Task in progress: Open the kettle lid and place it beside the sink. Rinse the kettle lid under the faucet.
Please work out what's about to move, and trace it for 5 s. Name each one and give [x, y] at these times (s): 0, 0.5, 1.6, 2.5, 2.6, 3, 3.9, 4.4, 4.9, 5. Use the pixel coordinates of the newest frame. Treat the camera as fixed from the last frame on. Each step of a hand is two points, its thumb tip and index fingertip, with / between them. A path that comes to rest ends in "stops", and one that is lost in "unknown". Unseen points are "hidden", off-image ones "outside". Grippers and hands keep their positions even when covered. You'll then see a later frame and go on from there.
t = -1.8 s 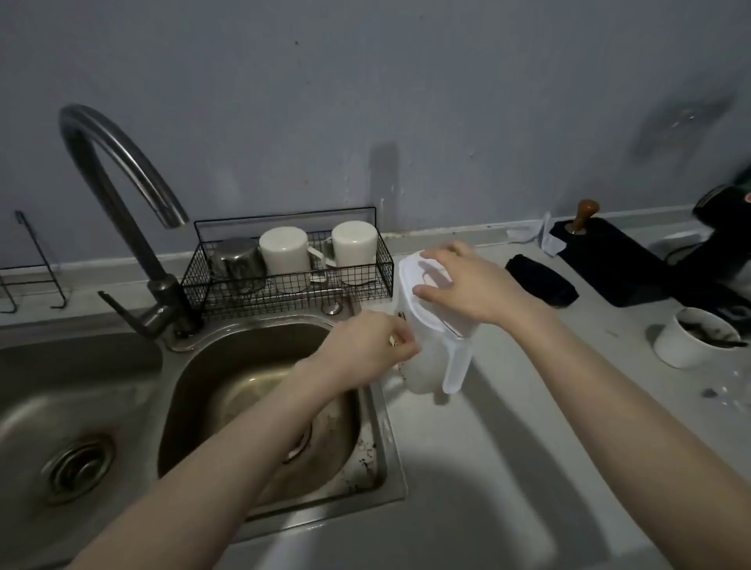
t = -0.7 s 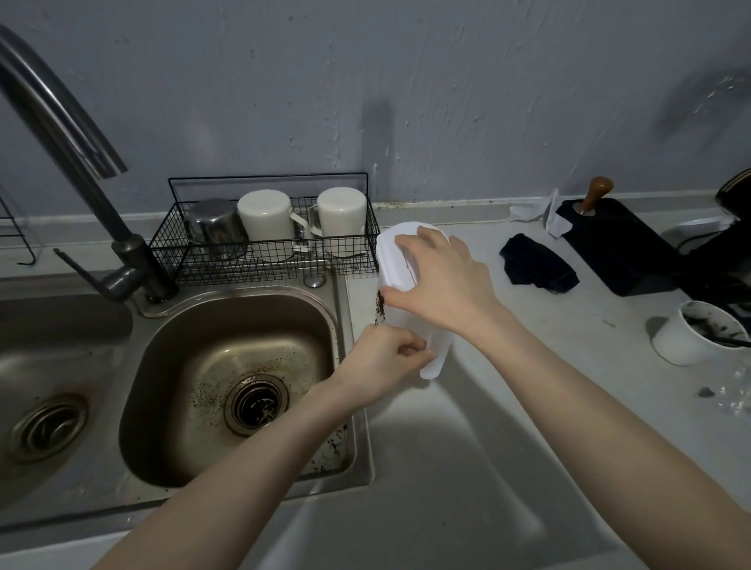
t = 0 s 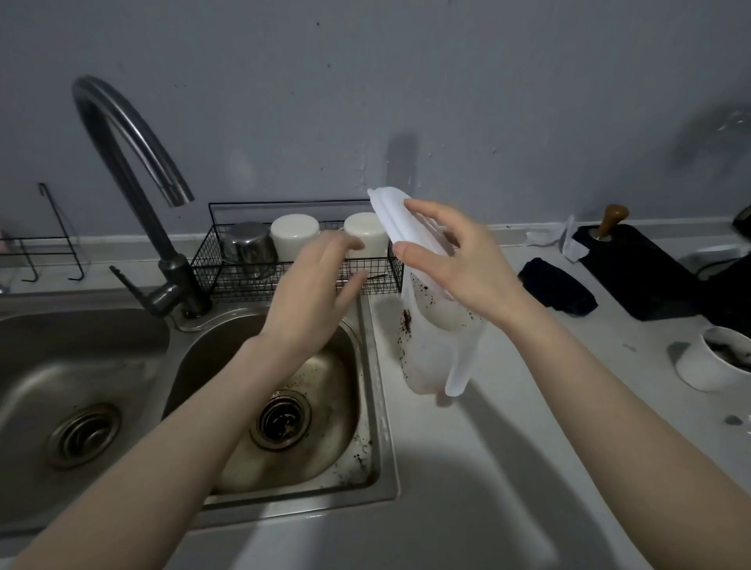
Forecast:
white plastic kettle lid: [411, 235] [329, 303] [219, 394] [250, 397] [250, 398] [255, 398] [259, 406] [264, 397] [250, 357] [253, 356]
left hand: [366, 270]/[360, 244] [308, 353]/[292, 239] [211, 438]/[223, 343] [145, 299]/[149, 298] [142, 300]/[148, 300] [141, 302]/[147, 303] [139, 311]/[147, 315] [153, 306]/[160, 281] [242, 392]/[250, 354] [243, 401]/[253, 360]
right hand: [393, 243]/[403, 201] [316, 262]/[285, 276] [221, 436]/[224, 343] [243, 437]/[266, 357] [241, 436]/[267, 357] [247, 438]/[272, 358] [252, 447]/[276, 366] [260, 436]/[278, 361] [254, 390]/[269, 323] [256, 386]/[271, 321]

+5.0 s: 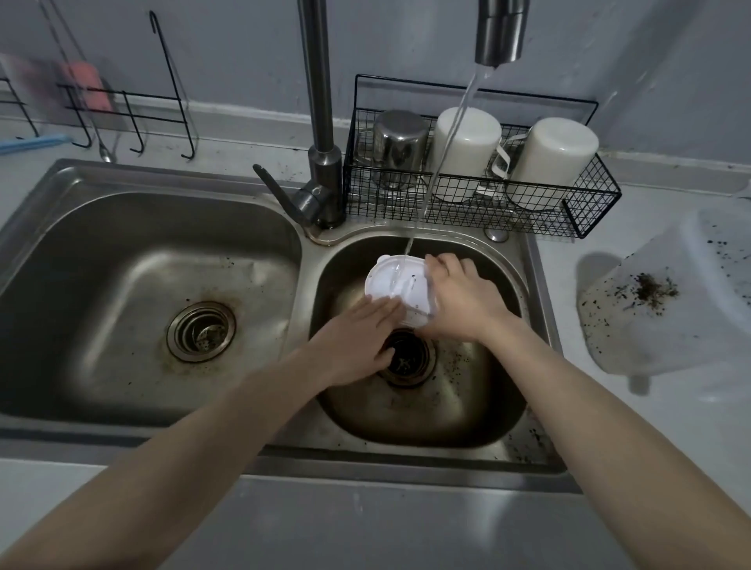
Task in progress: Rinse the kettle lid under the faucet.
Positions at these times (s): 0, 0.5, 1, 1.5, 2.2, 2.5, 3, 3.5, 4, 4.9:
white plastic kettle lid: [405, 290] [408, 286] [432, 289] [405, 282] [403, 269] [391, 268] [391, 267] [400, 270] [384, 239] [410, 232]
left hand: [394, 341]/[404, 295] [376, 314]/[394, 274] [397, 327]/[420, 293] [371, 303]/[382, 299] [365, 296]/[375, 296] [359, 288]/[365, 292] [356, 289]/[364, 293] [358, 285]/[369, 283] [329, 269]/[345, 276] [356, 263]/[375, 265]
right hand: [407, 327]/[425, 251] [399, 323]/[435, 257] [427, 324]/[455, 248] [405, 323]/[417, 256] [395, 319]/[376, 261] [425, 308]/[413, 255] [396, 307]/[383, 260] [435, 290]/[423, 260] [438, 271]/[452, 224] [447, 263]/[438, 251]

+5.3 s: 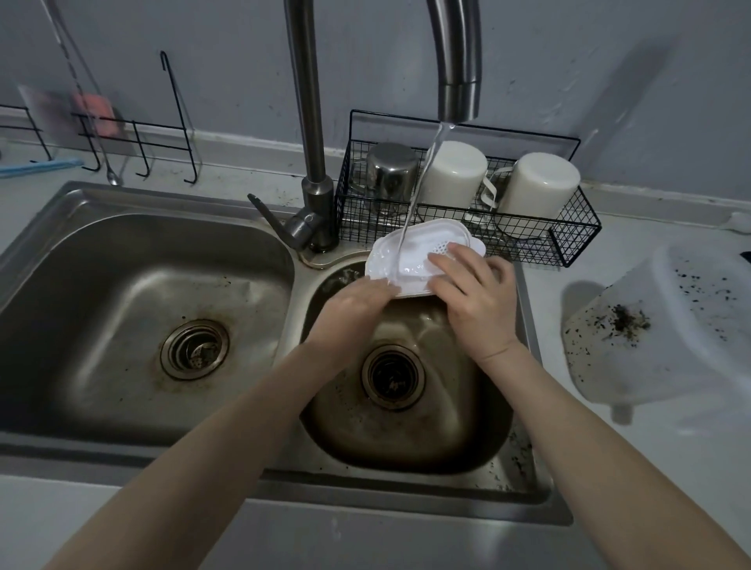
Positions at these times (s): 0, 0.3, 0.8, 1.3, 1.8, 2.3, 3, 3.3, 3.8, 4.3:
white plastic kettle lid: [422, 257] [402, 261] [401, 292] [369, 296] [404, 282] [386, 292] [404, 275] [408, 290] [399, 302] [403, 293]
left hand: [374, 313]/[390, 291] [392, 314]/[409, 291] [380, 281]/[378, 267] [344, 277]/[342, 278] [394, 306]/[388, 265] [354, 292]/[382, 274] [354, 278]/[367, 260] [406, 295]/[405, 273] [380, 296]/[387, 287] [372, 280]/[392, 270]
right hand: [444, 273]/[433, 290] [426, 272]/[418, 285] [418, 267]/[416, 255] [379, 352]/[364, 297] [410, 294]/[394, 265] [404, 293]/[403, 284] [435, 272]/[428, 259] [422, 288]/[409, 274] [404, 305]/[402, 290] [434, 281]/[426, 270]

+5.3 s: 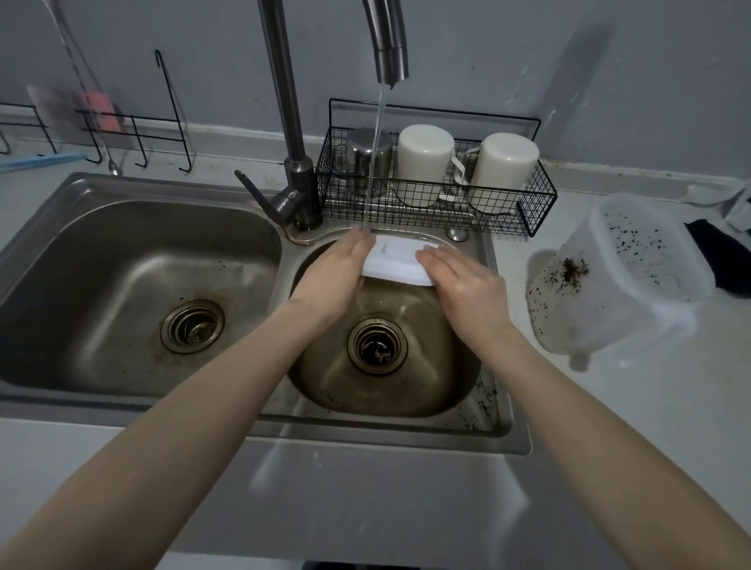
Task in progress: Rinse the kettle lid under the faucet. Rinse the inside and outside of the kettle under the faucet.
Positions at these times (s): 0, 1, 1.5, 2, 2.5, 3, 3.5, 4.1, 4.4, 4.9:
white plastic kettle lid: [397, 260] [392, 279] [421, 303] [426, 308] [442, 311] [564, 404] [616, 436] [622, 441] [601, 430] [601, 430]
translucent plastic kettle: [616, 280] [616, 280] [616, 280] [616, 280] [616, 280] [616, 280] [616, 280] [616, 280] [616, 280] [607, 263]
left hand: [356, 270]/[376, 230] [365, 287]/[381, 259] [398, 300]/[401, 297] [392, 310]/[407, 299] [407, 316]/[425, 298] [500, 401]/[548, 376] [559, 429]/[602, 407] [569, 412]/[590, 400] [578, 331]/[601, 286] [588, 313]/[606, 246]
right hand: [439, 283]/[420, 263] [425, 285]/[404, 265] [445, 307]/[433, 285] [451, 298]/[431, 278] [476, 309]/[462, 292] [620, 419]/[603, 409] [653, 460]/[650, 442] [657, 438]/[643, 423] [687, 334]/[692, 332] [667, 287]/[636, 294]

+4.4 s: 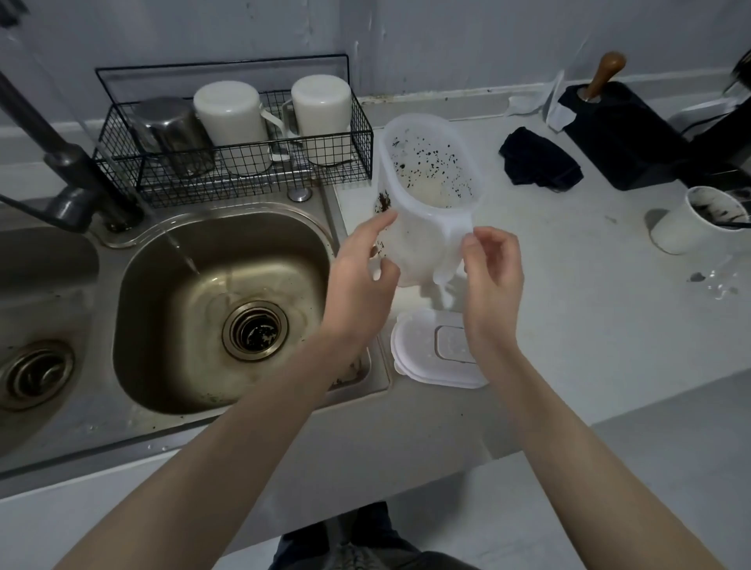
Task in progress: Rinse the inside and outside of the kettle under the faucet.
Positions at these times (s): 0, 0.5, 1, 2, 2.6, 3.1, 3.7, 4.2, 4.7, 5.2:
translucent plastic kettle: [425, 202] [412, 187] [233, 202] [220, 251] [213, 261] [198, 251] [195, 244] [212, 254] [206, 241] [215, 226]
left hand: [386, 261]/[395, 212] [382, 242]/[380, 171] [242, 242]/[246, 181] [230, 234]/[211, 202] [174, 222]/[172, 205] [191, 231]/[172, 193] [164, 228]/[142, 200] [168, 221]/[162, 203] [211, 264]/[174, 209] [196, 227]/[180, 183]
right hand: [468, 237]/[469, 235] [441, 198]/[415, 212] [303, 211]/[284, 217] [261, 239]/[233, 234] [249, 245]/[224, 254] [247, 237]/[225, 243] [240, 245]/[222, 257] [258, 259]/[242, 267] [258, 245]/[244, 244] [262, 230]/[236, 233]

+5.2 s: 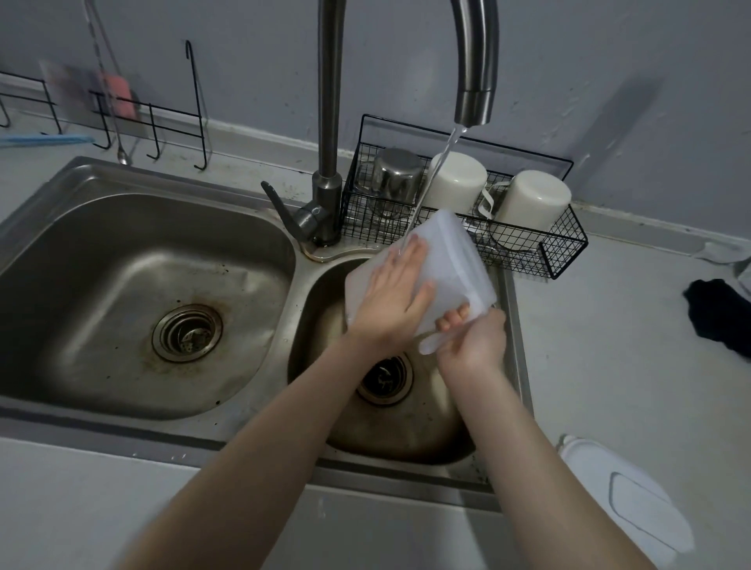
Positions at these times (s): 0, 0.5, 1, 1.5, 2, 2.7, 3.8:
translucent plastic kettle: [420, 280] [421, 297] [420, 310] [406, 312] [390, 299] [396, 285] [400, 297]
left hand: [428, 285]/[421, 238] [389, 258]/[385, 263] [434, 289]/[419, 265] [436, 326]/[424, 242] [431, 329]/[418, 235] [400, 320]/[412, 233] [414, 335]/[421, 247]
right hand: [477, 307]/[469, 308] [477, 327]/[475, 339] [490, 337]/[498, 358] [496, 315]/[484, 318] [406, 333]/[427, 216] [417, 315]/[436, 232] [433, 337]/[443, 258]

